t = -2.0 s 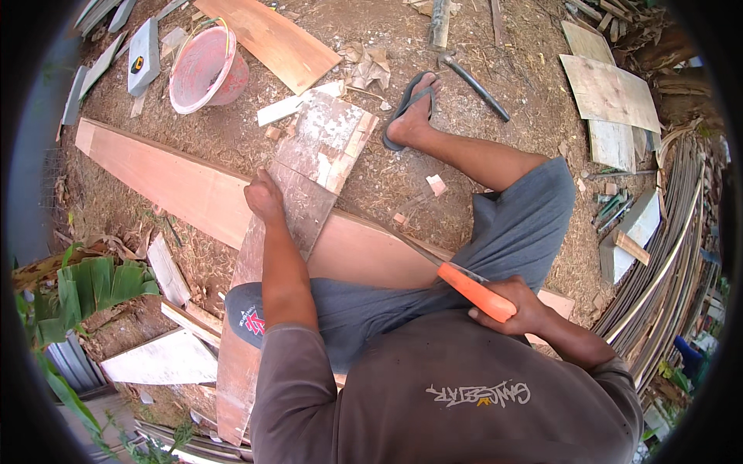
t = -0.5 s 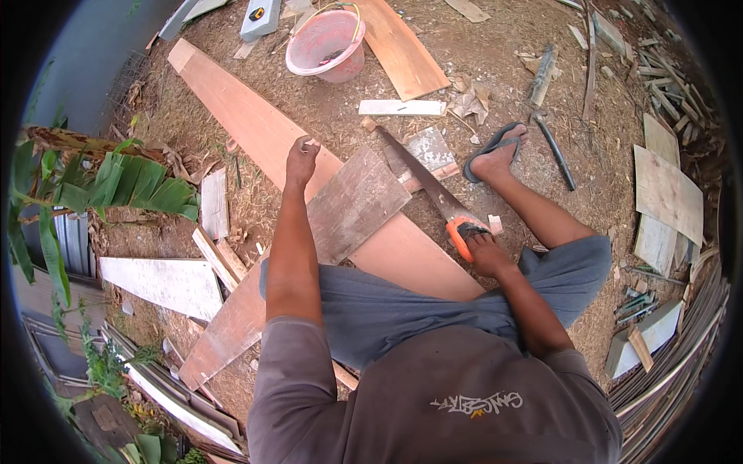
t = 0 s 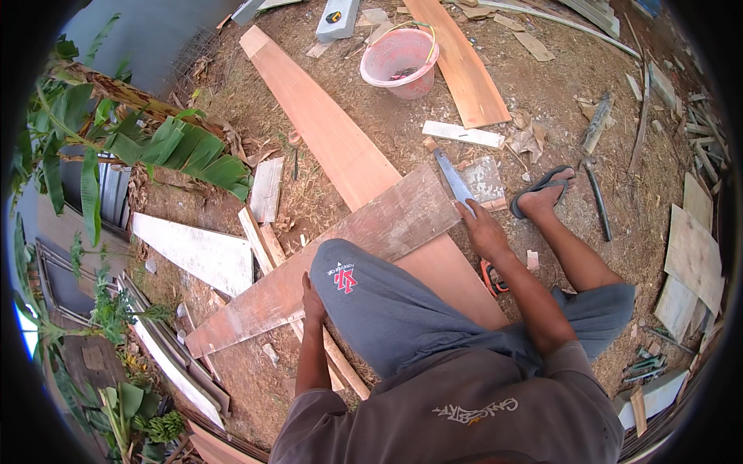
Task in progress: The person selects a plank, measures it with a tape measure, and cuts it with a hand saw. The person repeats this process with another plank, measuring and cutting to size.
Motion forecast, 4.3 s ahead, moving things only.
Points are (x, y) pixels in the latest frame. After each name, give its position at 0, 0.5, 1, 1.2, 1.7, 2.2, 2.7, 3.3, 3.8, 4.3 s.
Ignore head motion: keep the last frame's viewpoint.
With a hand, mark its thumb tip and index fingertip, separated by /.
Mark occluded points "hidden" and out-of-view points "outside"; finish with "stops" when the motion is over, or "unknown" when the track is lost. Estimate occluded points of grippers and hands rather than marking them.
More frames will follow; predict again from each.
hand saw with orange handle: (467, 206) (467, 206) (467, 206) (467, 206) (467, 206) (467, 206) (467, 206) (490, 245) (491, 244) (488, 229)
long tapered plank, white on one side and brown on the other: (319, 253) (319, 252) (300, 232) (272, 217) (266, 204) (367, 212) (373, 215) (351, 233) (367, 228) (291, 255)
left hand: (332, 286)/(318, 270) (353, 300)/(341, 286) (293, 275)/(282, 250) (257, 277)/(247, 250) (247, 247)/(231, 231) (355, 191)/(352, 172) (330, 193)/(329, 185) (339, 201)/(328, 185) (347, 202)/(338, 180) (359, 196)/(350, 175)
right hand: (476, 229)/(461, 205) (457, 222)/(440, 206) (413, 172)/(397, 157) (358, 143)/(349, 126) (367, 59)/(397, 35) (528, 132)/(536, 114) (531, 235)/(532, 225) (507, 285)/(501, 272) (507, 279)/(508, 262) (534, 256)/(536, 236)

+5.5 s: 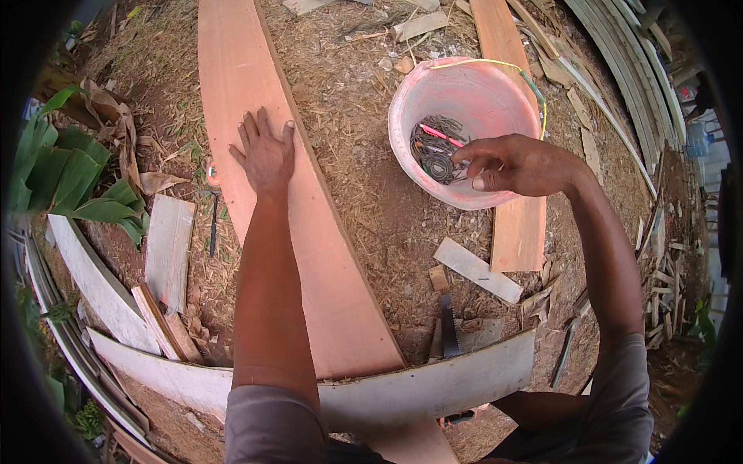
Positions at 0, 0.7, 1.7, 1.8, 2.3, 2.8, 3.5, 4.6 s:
yellow and black tape measure: outside outside outside outside outside (393, 34) (523, 442) (454, 463)
left hand: (289, 123)/(258, 111) (299, 155)/(266, 138) (312, 177)/(281, 162) (310, 171)/(283, 163) (306, 162)/(277, 149) (298, 142)/(262, 120) (302, 181)/(275, 147) (346, 432)/(305, 383)
right hand: (474, 189)/(459, 163) (373, 4)/(375, 7) outside outside outside (322, 7)/(290, 32) (558, 439)/(519, 399) (449, 446)/(449, 430)

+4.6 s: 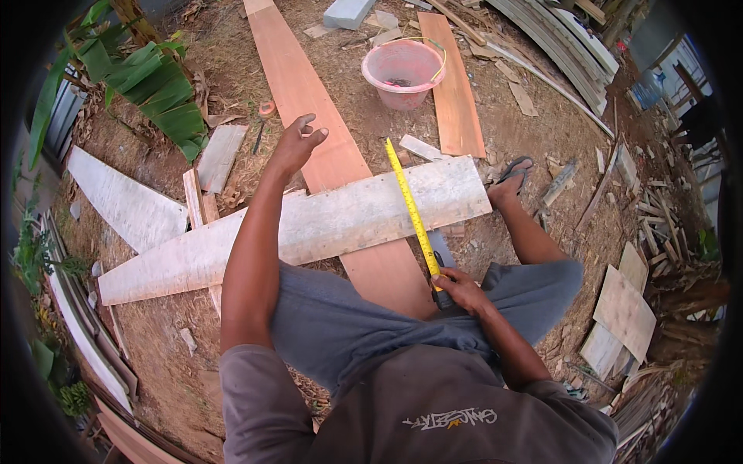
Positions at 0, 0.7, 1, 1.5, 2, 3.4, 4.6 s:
long tapered plank, white on one side and brown on the other: (311, 226) (311, 226) (311, 226) (283, 229) (288, 233) (309, 234) (303, 236)
yellow and black tape measure: (442, 292) (448, 310) (451, 313) (453, 192) (408, 116) (396, 312) (445, 262)
left hand: (330, 131)/(314, 116) (328, 192)/(330, 167) (333, 191)/(333, 166) (369, 231)/(373, 205) (340, 243)/(342, 222) (300, 223)/(299, 202) (284, 204)/(274, 189)
right hand: (434, 277)/(434, 276) (443, 302)/(446, 303) (444, 304)/(448, 304) (458, 201)/(455, 189) (415, 133)/(407, 123) (391, 307)/(398, 309) (458, 257)/(453, 248)

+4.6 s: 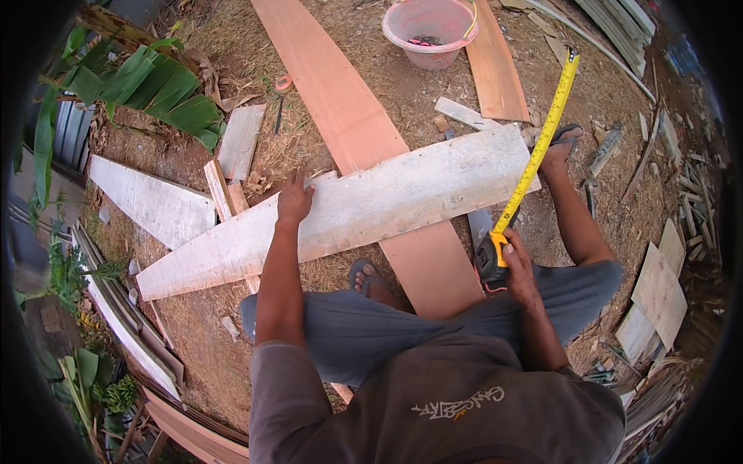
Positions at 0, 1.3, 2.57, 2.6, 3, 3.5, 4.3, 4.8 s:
hand saw with orange handle: (479, 223) (479, 223) (523, 277) (529, 281) (549, 276) (404, 130) (428, 171) (438, 200)
long tapered plank, white on one side and brown on the other: (339, 215) (358, 184) (351, 192) (351, 192) (350, 185) (349, 190) (347, 188) (360, 181)
left hand: (314, 187)/(302, 171) (404, 129)/(387, 127) (406, 133)/(394, 131) (406, 132)/(393, 131) (404, 127)/(395, 127) (408, 132)/(401, 133) (406, 130)/(399, 131) (402, 129)/(394, 131)
right hand: (506, 246)/(500, 232) (551, 256)/(555, 245) (549, 347)/(556, 337) (560, 357)/(566, 346) (607, 374)/(608, 366) (463, 204)/(468, 207) (470, 239)/(476, 242) (463, 297)/(469, 283)

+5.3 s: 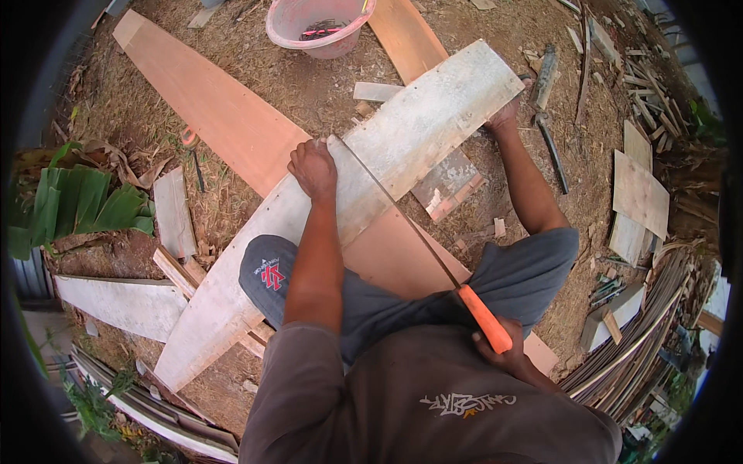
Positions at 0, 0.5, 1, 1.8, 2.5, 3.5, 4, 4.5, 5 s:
hand saw with orange handle: (427, 246) (420, 233) (391, 191) (423, 232) (358, 155) (433, 244) (451, 269) (447, 261) (424, 227)
long tapered plank, white on one side and brown on the other: (304, 209) (303, 207) (325, 191) (324, 200) (329, 181) (334, 181) (334, 185) stops
right hand: (464, 324)/(465, 308) (446, 306)/(449, 291) (419, 265)/(426, 255) (448, 301)/(449, 287) (386, 227)/(393, 216) (446, 313)/(452, 301) (468, 347)/(475, 338) (456, 336)/(460, 322) (440, 302)/(448, 291)

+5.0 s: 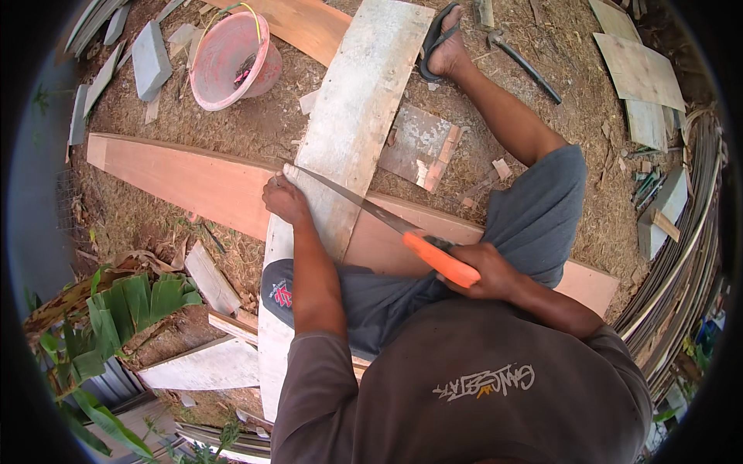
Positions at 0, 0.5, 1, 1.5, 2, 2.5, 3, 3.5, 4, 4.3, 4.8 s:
hand saw with orange handle: (389, 218) (337, 192) (308, 177) (324, 184) (365, 203) (422, 235) (447, 252) (439, 242) (394, 216) (358, 197) (424, 233)
right hand: (440, 281)/(446, 267) (394, 252)/(396, 235) (354, 225)/(356, 208) (373, 230)/(378, 219) (413, 256)/(417, 243) (472, 294)/(475, 282) (500, 316)/(506, 305) (488, 309)/(493, 295) (451, 276)/(450, 260) (410, 250)/(411, 237) (477, 290)/(481, 279)

